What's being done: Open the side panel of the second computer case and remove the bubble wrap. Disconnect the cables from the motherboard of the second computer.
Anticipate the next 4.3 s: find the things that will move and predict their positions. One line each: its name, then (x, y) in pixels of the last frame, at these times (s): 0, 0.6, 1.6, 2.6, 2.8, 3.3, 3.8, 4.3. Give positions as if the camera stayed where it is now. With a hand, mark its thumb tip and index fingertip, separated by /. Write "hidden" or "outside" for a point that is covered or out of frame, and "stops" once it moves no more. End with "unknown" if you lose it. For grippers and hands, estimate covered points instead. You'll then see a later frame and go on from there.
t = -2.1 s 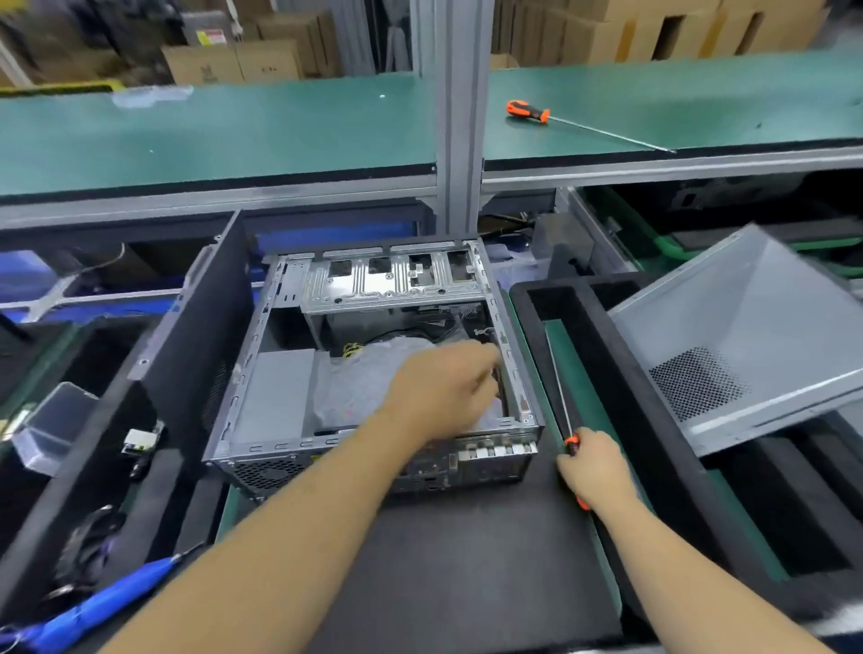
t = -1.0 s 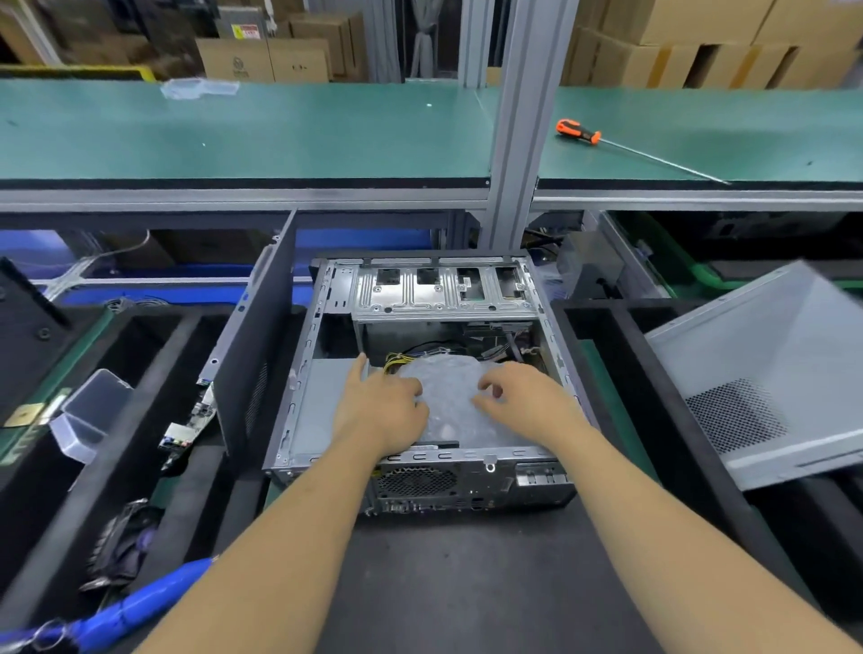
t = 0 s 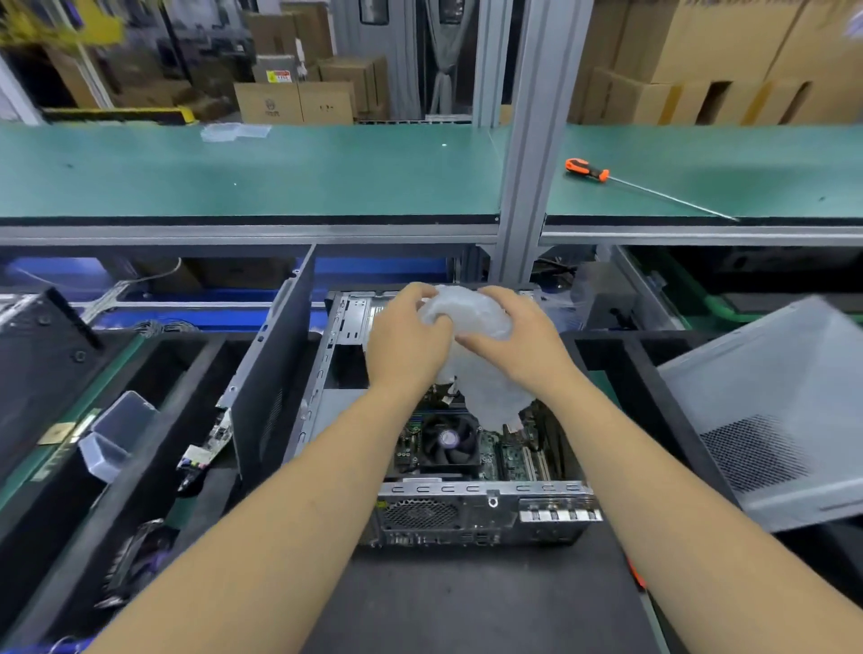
bubble wrap sheet: (475, 348) (240, 410) outside outside outside hidden hidden hidden
left hand: (439, 320)/(439, 294) (317, 421)/(338, 375) outside outside outside (326, 550)/(329, 558) (396, 403)/(388, 381) (373, 411)/(374, 397)
right hand: (457, 334)/(477, 290) (368, 440)/(368, 402) outside outside outside (363, 529)/(368, 543) (508, 385)/(495, 383) (503, 397)/(520, 395)

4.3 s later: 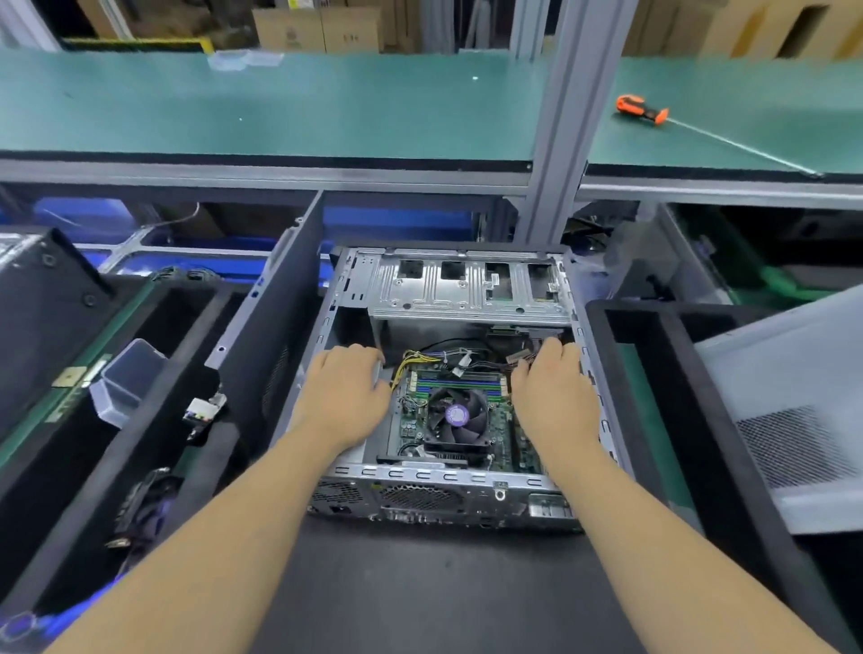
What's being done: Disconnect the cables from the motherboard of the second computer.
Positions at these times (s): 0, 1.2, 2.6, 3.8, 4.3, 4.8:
black and yellow power cable bundle: (458, 361) (458, 361) (458, 361) (472, 378) (470, 378) (463, 377)
left hand: (377, 378)/(380, 362) (374, 393)/(371, 395) (376, 382)/(372, 389) (458, 431)/(465, 398) (451, 422)/(466, 395) (438, 419)/(450, 406)
right hand: (520, 370)/(539, 369) (541, 352)/(540, 371) (516, 384)/(507, 407) (527, 406)/(536, 419) (538, 405)/(540, 407) (505, 397)/(523, 414)

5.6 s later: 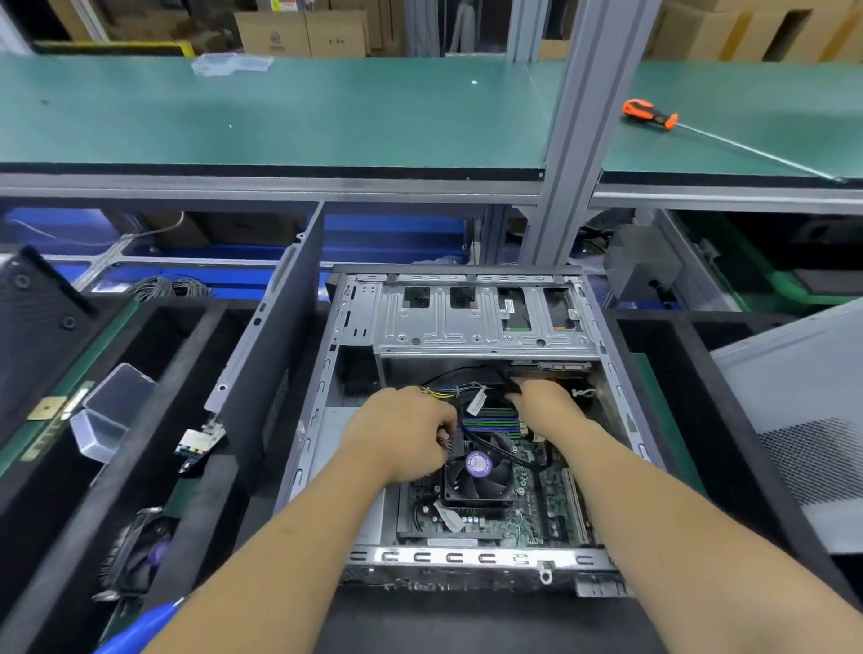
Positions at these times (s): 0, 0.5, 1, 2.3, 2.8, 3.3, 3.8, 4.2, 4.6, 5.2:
black and yellow power cable bundle: (475, 398) (468, 399) (444, 402) (315, 398) (193, 392) (226, 392) (229, 392) (226, 393) (216, 391) (217, 388)
left hand: (434, 438)/(449, 434) (438, 448)/(463, 423) (413, 445)/(439, 422) (230, 435)/(259, 424) (132, 430)/(177, 409) (130, 427)/(165, 415) (129, 427)/(158, 418) (130, 429)/(157, 416) (131, 432)/(167, 413) (117, 434)/(168, 405)
right hand: (509, 395)/(510, 386) (505, 397)/(504, 398) (488, 396)/(472, 376) (362, 385)/(371, 382) unknown

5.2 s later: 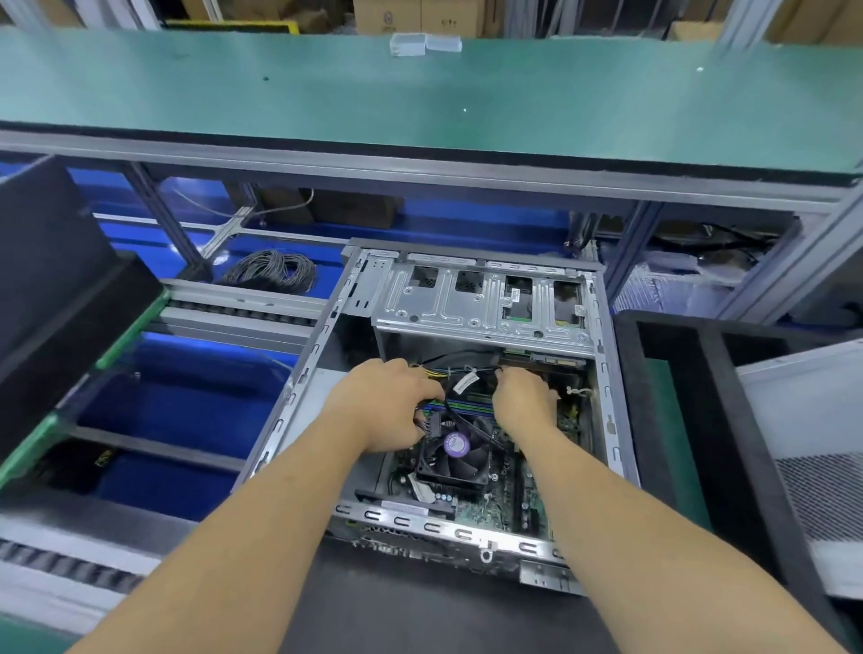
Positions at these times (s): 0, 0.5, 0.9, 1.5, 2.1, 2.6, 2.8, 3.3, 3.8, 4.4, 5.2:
black and yellow power cable bundle: (467, 380) (468, 382) (467, 383) (471, 381) (470, 385) (475, 383) (467, 381) (456, 387) (454, 385) (451, 383) (440, 380)
left hand: (414, 421)/(444, 395) (423, 419)/(444, 399) (423, 420)/(443, 402) (424, 423)/(446, 402) (422, 420)/(444, 402) (419, 419)/(445, 399) (418, 419)/(440, 402) (420, 420)/(444, 411) (418, 422)/(441, 414) (418, 419)/(439, 410) (431, 415)/(422, 415)
right hand: (513, 389)/(496, 378) (493, 378)/(501, 377) (477, 391)/(494, 383) (493, 379)/(503, 398) (502, 385)/(510, 391) (508, 383)/(508, 398) (490, 377)/(503, 395) (466, 379)/(473, 392) (475, 379)/(490, 385) (481, 382)/(478, 389) (468, 377)/(460, 381)

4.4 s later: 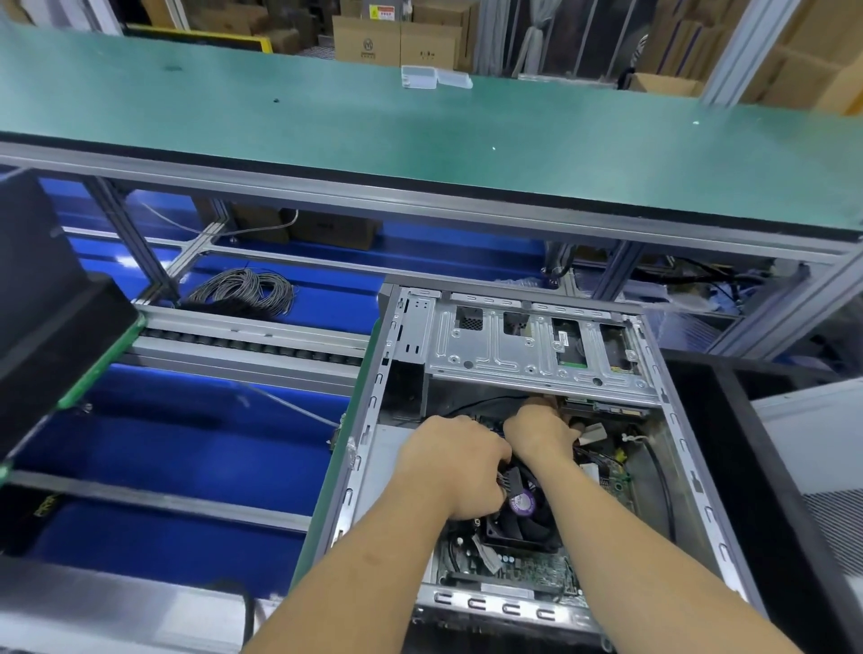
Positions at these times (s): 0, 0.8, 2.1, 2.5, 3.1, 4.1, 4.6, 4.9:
black and yellow power cable bundle: (502, 432) (491, 428) (494, 436) (502, 437) (513, 431) (520, 432) (514, 418) (515, 413)
left hand: (487, 479)/(501, 465) (500, 473)/(486, 472) (481, 421)/(484, 423) (484, 399)/(456, 376) (466, 391)/(449, 417) (464, 405)/(449, 425) (468, 407)/(453, 424) (472, 412)/(454, 424)
right hand: (523, 427)/(520, 434) (510, 422)/(501, 426) (493, 443)/(491, 438) (520, 444)/(515, 435) (541, 465)/(541, 448) (547, 475)/(558, 476) (508, 446)/(523, 436) (506, 448)/(520, 428)

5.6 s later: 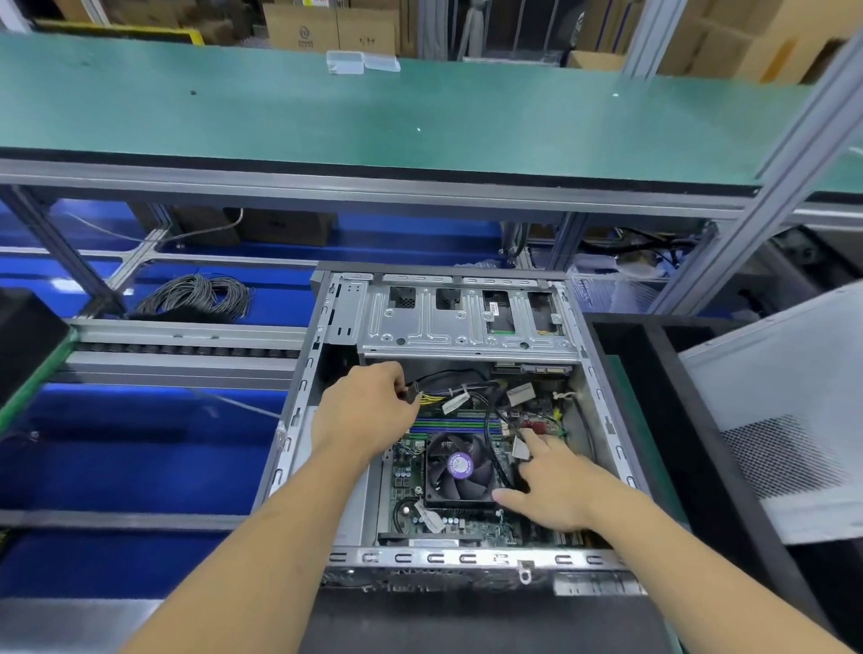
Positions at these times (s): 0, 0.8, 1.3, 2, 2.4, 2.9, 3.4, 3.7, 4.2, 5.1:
right hand: (491, 494)/(528, 489) (525, 430)/(532, 425) (555, 427)/(537, 423) (550, 433)/(528, 421) (488, 397)/(475, 383) (549, 425)/(536, 419) (570, 429)/(551, 428) (505, 439)/(508, 452) (558, 418)/(550, 423) (557, 405)/(549, 410)

